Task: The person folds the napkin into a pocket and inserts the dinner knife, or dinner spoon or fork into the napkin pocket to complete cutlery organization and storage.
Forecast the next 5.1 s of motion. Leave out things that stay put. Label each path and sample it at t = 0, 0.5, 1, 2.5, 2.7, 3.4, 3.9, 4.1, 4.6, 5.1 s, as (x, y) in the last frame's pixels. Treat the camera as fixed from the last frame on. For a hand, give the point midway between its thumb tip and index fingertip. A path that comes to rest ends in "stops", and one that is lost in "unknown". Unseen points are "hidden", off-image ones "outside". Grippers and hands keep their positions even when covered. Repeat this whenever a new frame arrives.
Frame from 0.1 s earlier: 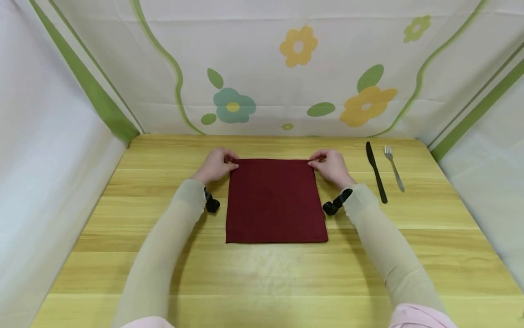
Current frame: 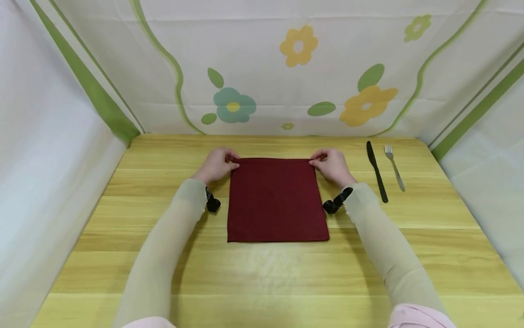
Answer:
dark red cloth napkin: (276, 199) (277, 198) (278, 197) (277, 198) (279, 198) (285, 193) (286, 191) (285, 192) (286, 190) (284, 186)
left hand: (238, 162) (240, 159) (240, 159) (239, 160) (237, 163) (230, 191) (233, 206) (233, 201) (233, 205) (237, 214)
right hand: (311, 161) (311, 160) (316, 163) (329, 234) (334, 228) (341, 180) (334, 165) (335, 166) (333, 164) (321, 153)

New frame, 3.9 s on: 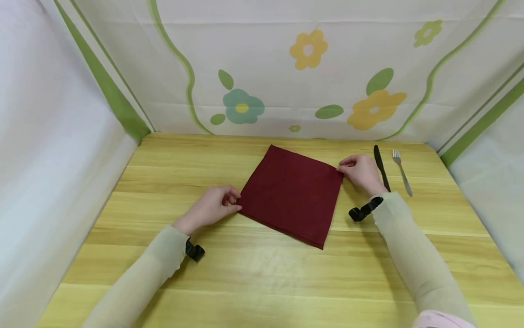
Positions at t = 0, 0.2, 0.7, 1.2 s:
right hand: (340, 168) (342, 169) (340, 167) (328, 155)

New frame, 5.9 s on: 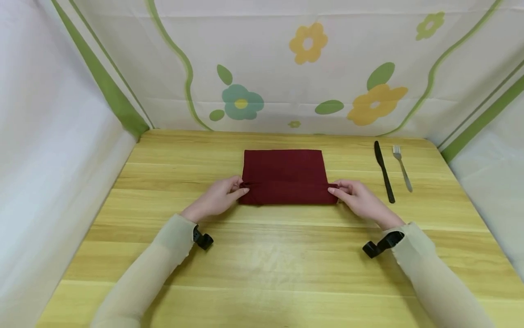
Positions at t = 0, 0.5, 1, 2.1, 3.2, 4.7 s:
left hand: (243, 192) (246, 183) (244, 183) (245, 184) (244, 178) (258, 212)
right hand: (330, 190) (325, 183) (321, 180) (324, 176) (325, 177) (322, 189)

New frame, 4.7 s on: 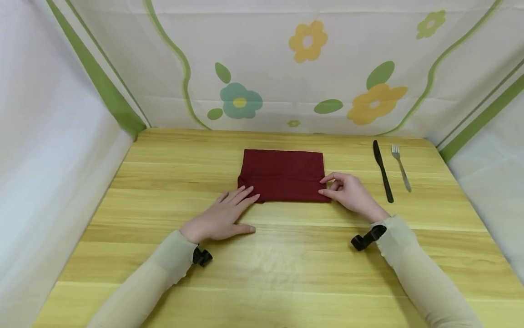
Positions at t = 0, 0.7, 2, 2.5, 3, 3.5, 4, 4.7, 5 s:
dark red cloth napkin: (284, 177) (285, 177) (285, 176) (284, 177) (284, 177) (284, 178) (285, 178) (287, 186) (286, 190)
left hand: (256, 212) (243, 177) (247, 171) (246, 156) (251, 153) (251, 156) (251, 153) (252, 175) (250, 190)
right hand: (322, 188) (324, 178) (318, 178) (321, 169) (321, 154) (320, 156) (322, 151) (322, 176) (325, 192)

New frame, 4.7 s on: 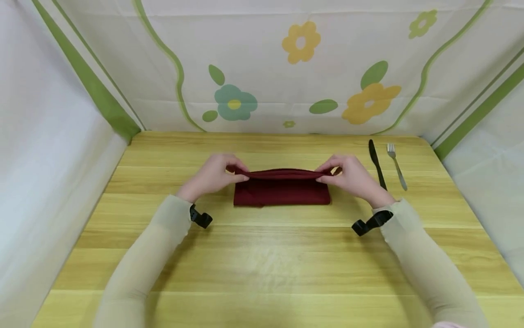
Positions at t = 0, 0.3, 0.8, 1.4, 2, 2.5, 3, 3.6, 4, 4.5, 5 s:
left hand: (248, 177) (246, 192) (245, 203) (248, 195) (243, 187) (245, 191) (244, 196) stops
right hand: (318, 176) (321, 192) (321, 206) (284, 193) (260, 189) (263, 185) (261, 186) (253, 192) stops

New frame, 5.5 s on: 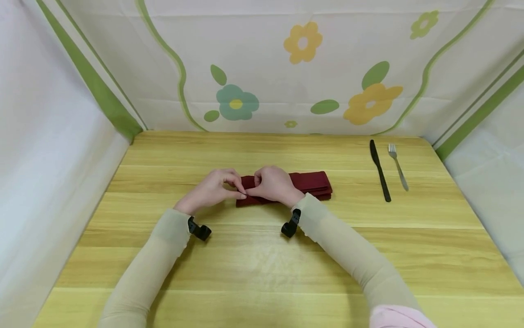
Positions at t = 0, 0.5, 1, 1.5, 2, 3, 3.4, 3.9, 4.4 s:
dark red cloth napkin: (285, 188) (285, 188) (285, 188) (282, 188) (286, 189) (283, 189) (284, 189) (286, 177) (287, 195)
left hand: (244, 197) (247, 191) (245, 187) (261, 201) (259, 203) (246, 185) (245, 187) (246, 174) (242, 207)
right hand: (252, 193) (254, 202) (256, 201) (294, 196) (315, 202) (318, 183) (318, 183) (321, 174) (324, 204)

